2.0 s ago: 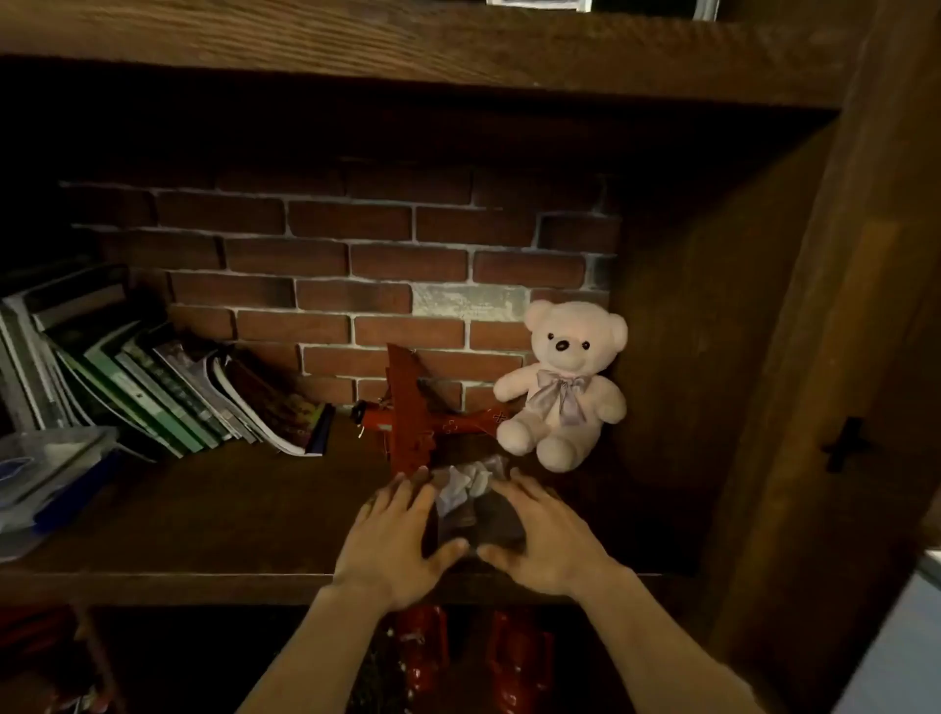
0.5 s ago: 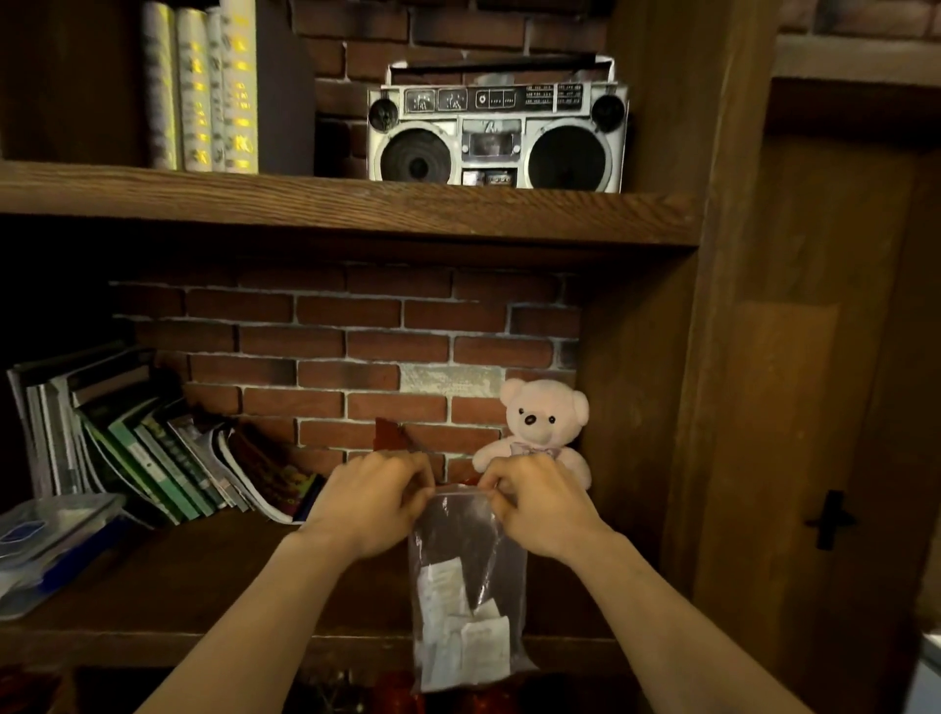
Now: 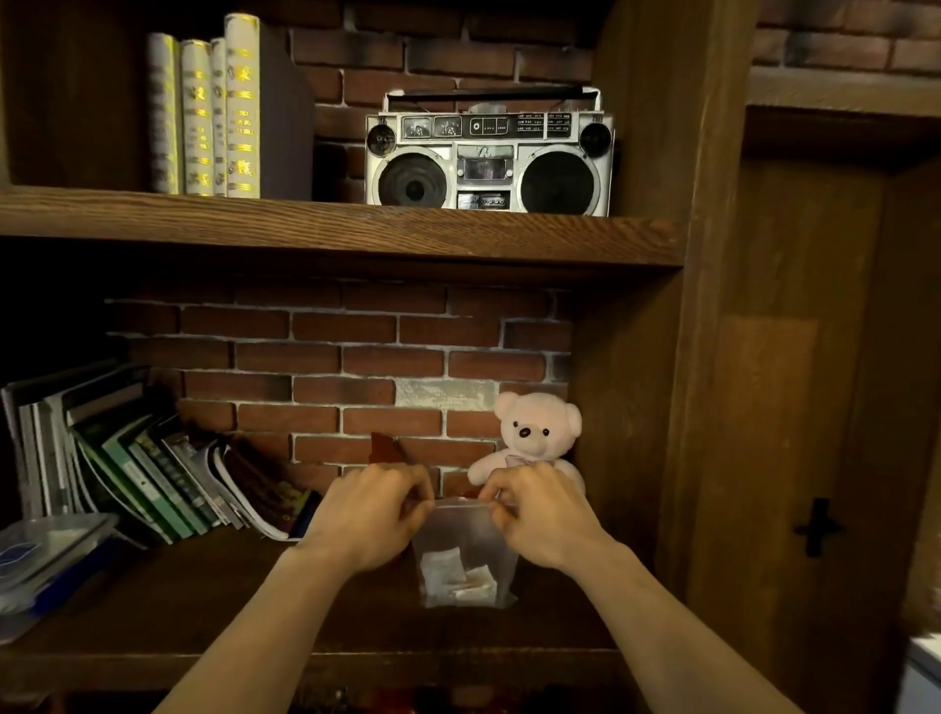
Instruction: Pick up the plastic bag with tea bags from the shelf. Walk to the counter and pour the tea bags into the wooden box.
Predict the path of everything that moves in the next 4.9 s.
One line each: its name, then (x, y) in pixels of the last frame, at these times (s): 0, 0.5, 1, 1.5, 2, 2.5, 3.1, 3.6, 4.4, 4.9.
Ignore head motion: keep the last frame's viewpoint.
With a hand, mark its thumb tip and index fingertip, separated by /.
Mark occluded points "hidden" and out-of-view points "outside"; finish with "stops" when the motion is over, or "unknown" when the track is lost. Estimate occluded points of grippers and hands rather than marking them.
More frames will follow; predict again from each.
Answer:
clear plastic zip bag: (465, 555) (496, 615) outside hidden hidden hidden hidden hidden hidden hidden
bunch of white tea bags: (457, 580) (483, 651) outside hidden hidden hidden hidden hidden hidden hidden
left hand: (433, 501)/(430, 499) (465, 525)/(461, 526) (671, 619)/(667, 624) outside unknown
right hand: (493, 499)/(477, 500) (529, 533)/(513, 531) (773, 666)/(741, 649) unknown

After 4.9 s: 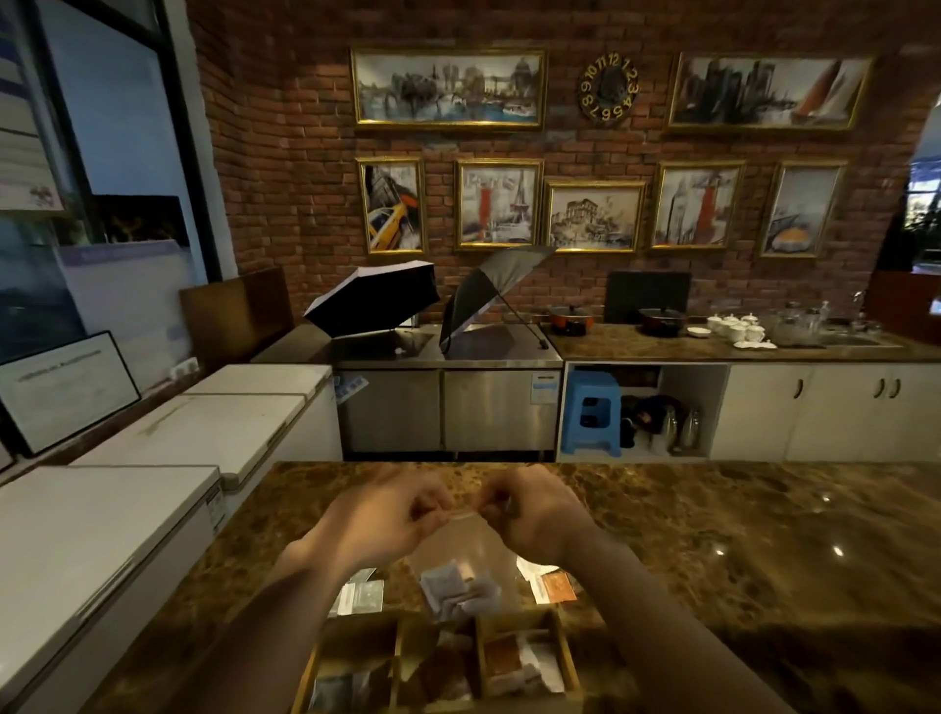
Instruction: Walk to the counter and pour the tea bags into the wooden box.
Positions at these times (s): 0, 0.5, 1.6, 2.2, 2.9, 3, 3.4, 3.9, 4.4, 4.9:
clear plastic zip bag: (463, 565) (466, 538) (444, 503) (436, 512) (433, 513) (435, 506) (474, 469) (456, 484) (462, 545) (460, 588)
bunch of white tea bags: (459, 590) (468, 564) (440, 542) (438, 541) (412, 543) (407, 536) (484, 510) (501, 507) (497, 526) (481, 556)
left hand: (448, 512)/(454, 502) (454, 483)/(455, 493) (447, 459)/(448, 457) (394, 451)/(388, 459) (422, 443)/(422, 451) (429, 439)/(430, 450) (418, 408)/(434, 411) (379, 472)/(384, 481) (478, 480)/(472, 447) (470, 539)/(467, 513)
right hand: (480, 511)/(475, 508) (480, 475)/(472, 468) (457, 459)/(443, 461) (483, 464)/(486, 470) (496, 488)/(487, 499) (496, 503)/(485, 514) (493, 536)/(474, 534) (505, 524)/(504, 515) (509, 527)/(506, 510) (494, 554)/(487, 527)

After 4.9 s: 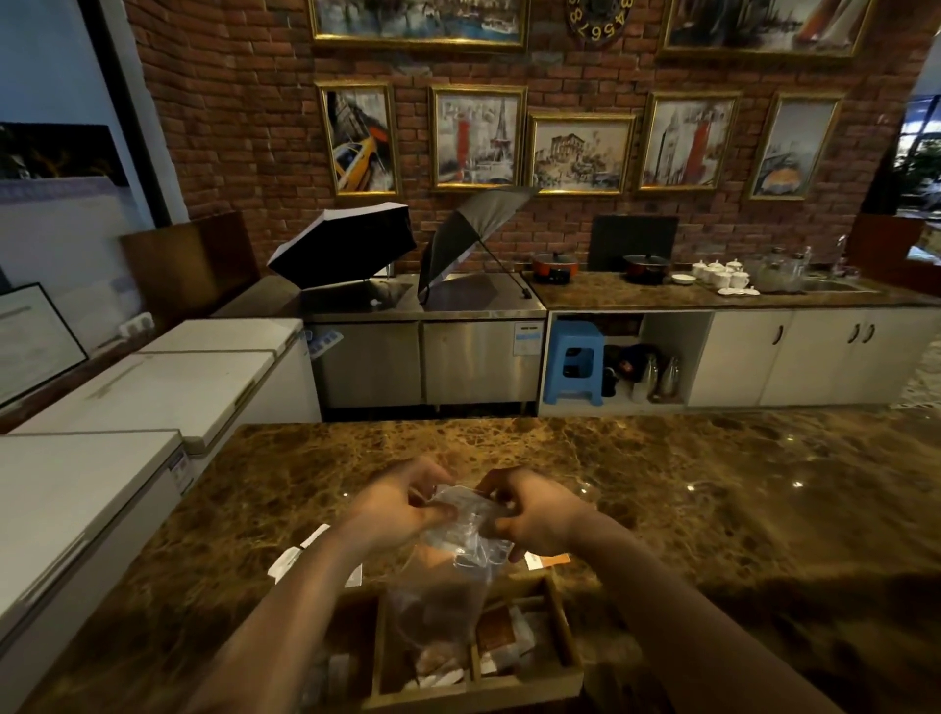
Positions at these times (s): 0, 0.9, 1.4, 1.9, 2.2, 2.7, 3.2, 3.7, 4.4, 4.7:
clear plastic zip bag: (447, 567) (436, 579) (435, 576) (435, 567) (429, 569) (466, 543) (528, 572) (529, 524) (578, 482) (628, 501)
bunch of white tea bags: (470, 530) (441, 549) (434, 572) (433, 571) (427, 590) (432, 620) (429, 627) stops
left hand: (458, 512)/(454, 483) (437, 520)/(430, 508) (431, 516)/(425, 502) (426, 504)/(421, 489) (424, 511)/(420, 492) (456, 476)/(448, 466) (507, 516)/(498, 506) (526, 489)/(492, 423) (505, 499)/(495, 444) (543, 496)/(528, 468)
right hand: (485, 527)/(476, 497) (459, 515)/(450, 505) (460, 506)/(447, 501) (459, 491)/(441, 480) (456, 497)/(443, 489) (494, 472)/(478, 459) (542, 507)/(529, 483) (548, 469)/(536, 460) (641, 442)/(634, 438) (701, 478)/(701, 457)

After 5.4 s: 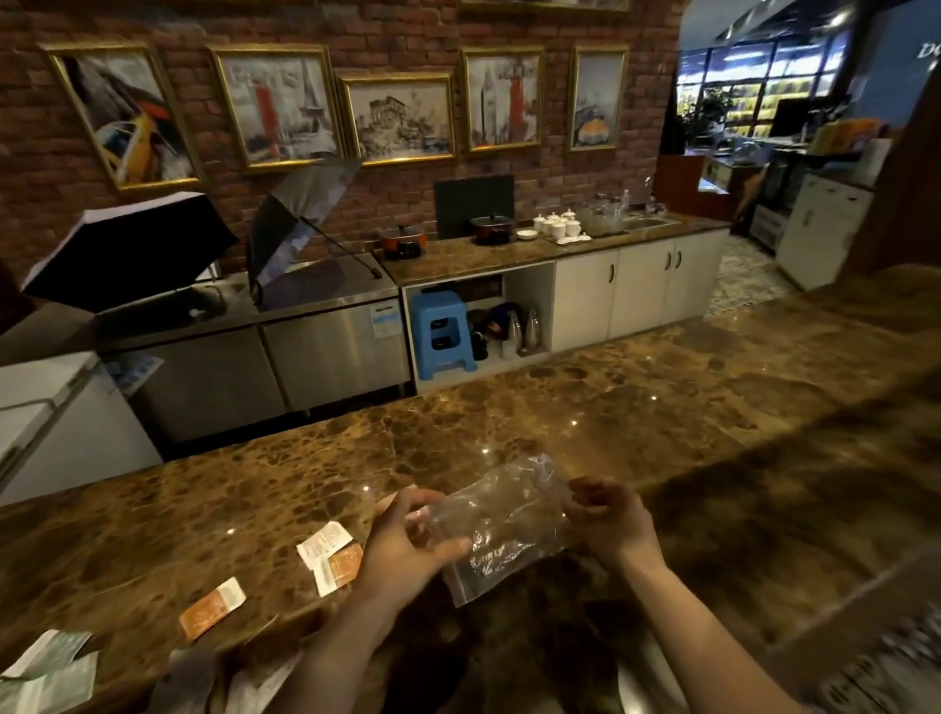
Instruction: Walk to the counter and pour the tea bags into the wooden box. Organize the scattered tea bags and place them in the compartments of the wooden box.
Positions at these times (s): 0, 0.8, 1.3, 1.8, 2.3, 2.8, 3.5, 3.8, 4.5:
clear plastic zip bag: (500, 526) (506, 568) (525, 554) stops
bunch of white tea bags: (188, 685) (188, 685) (188, 685) (188, 685) outside outside outside stops
left hand: (472, 545)/(449, 503) (483, 613)/(472, 546) (372, 559)/(364, 504) (153, 627)/(142, 561) outside/(167, 638) (147, 677)/(161, 660) outside outside outside
right hand: (562, 509)/(566, 494) (531, 578)/(536, 526) (490, 554)/(491, 529) (289, 614)/(287, 571) (249, 678)/(241, 640) (249, 683)/(250, 654) (212, 671)/(201, 642) (204, 671)/(194, 645) (203, 671)/(196, 646)

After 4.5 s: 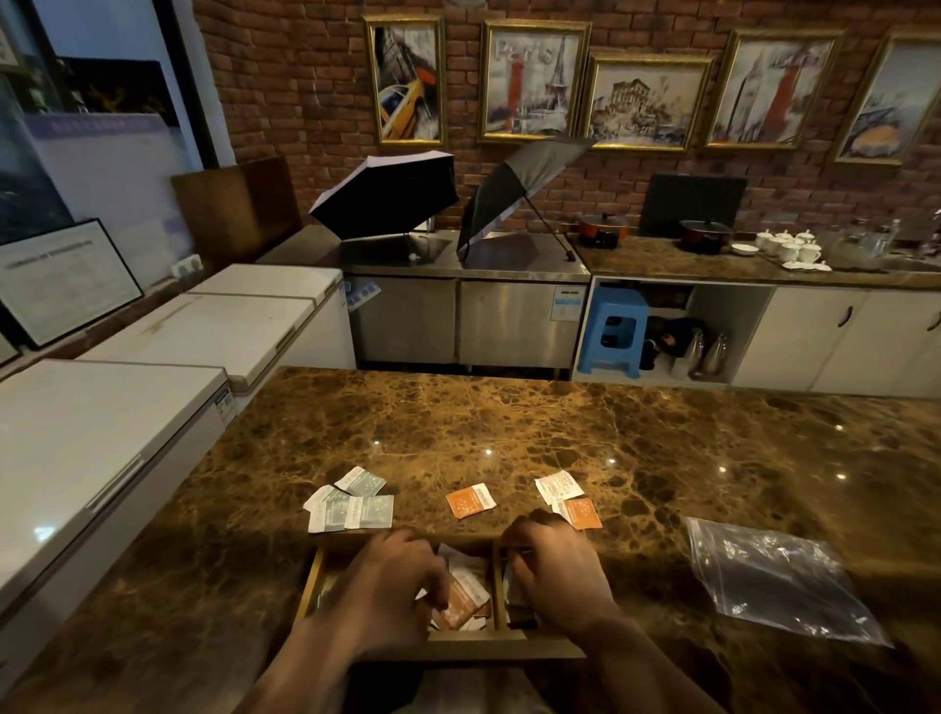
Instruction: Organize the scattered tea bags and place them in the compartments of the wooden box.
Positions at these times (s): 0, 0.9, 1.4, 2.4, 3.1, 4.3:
orange and white tea bag: (470, 501) (475, 501) (471, 512) (456, 570) (464, 595) hidden
orange and white tea bag: (578, 514) (574, 514) (580, 520) (520, 582) (546, 605) hidden
left hand: (436, 603)/(450, 593) (479, 495)/(482, 486) (467, 513)/(464, 500) (456, 562)/(464, 531) (477, 574)/(466, 567) (524, 486)/(494, 432)
right hand: (507, 545)/(498, 524) (580, 535)/(561, 509) (582, 521)/(587, 500) (535, 562)/(527, 539) (537, 576)/(544, 555) (562, 489)/(555, 477)

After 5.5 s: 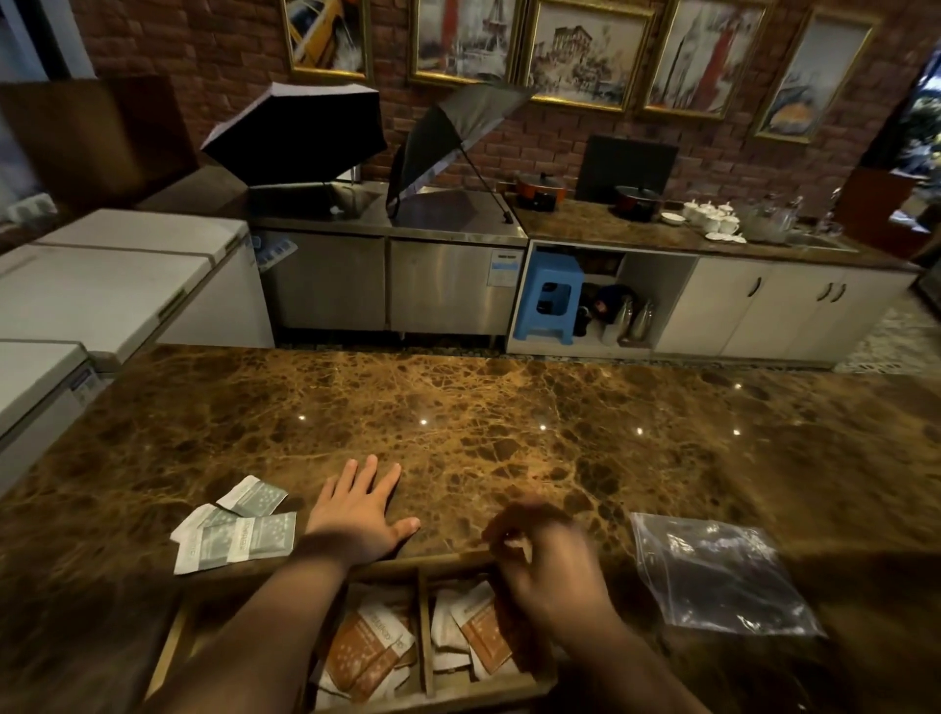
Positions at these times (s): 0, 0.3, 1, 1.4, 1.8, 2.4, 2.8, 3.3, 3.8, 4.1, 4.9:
white tea bag: (519, 548) (500, 569) (449, 625) hidden hidden hidden hidden hidden hidden hidden hidden
green and white tea bag: (204, 548) (204, 548) (204, 548) (209, 547) (213, 545) (196, 512) (232, 576) (274, 645) (248, 667) (248, 667) hidden
green and white tea bag: (263, 537) (263, 537) (263, 537) (263, 537) (252, 539) (267, 508) (309, 525) (302, 641) (298, 648) (298, 648) hidden
green and white tea bag: (200, 523) (200, 523) (200, 523) (200, 523) (200, 523) (200, 523) (200, 523) (200, 523) (200, 523) (204, 536) (150, 559)
left hand: (420, 513)/(395, 458) (407, 515)/(389, 467) (398, 506)/(383, 482) (263, 493)/(262, 463) (190, 562)/(204, 513) (162, 519)/(150, 509) (168, 586)/(177, 562) (200, 673)/(212, 627) (146, 564)/(154, 529) (186, 538)/(213, 502) (148, 552)/(156, 533)
right hand: (496, 545)/(479, 533) (484, 617)/(466, 597) (466, 593)/(455, 586) (348, 529)/(345, 509) (248, 521)/(252, 502) (264, 503)/(249, 495) (306, 516)/(287, 509) (276, 630)/(252, 637) (294, 533)/(287, 514) (248, 521)/(241, 486) (245, 503)/(251, 477)

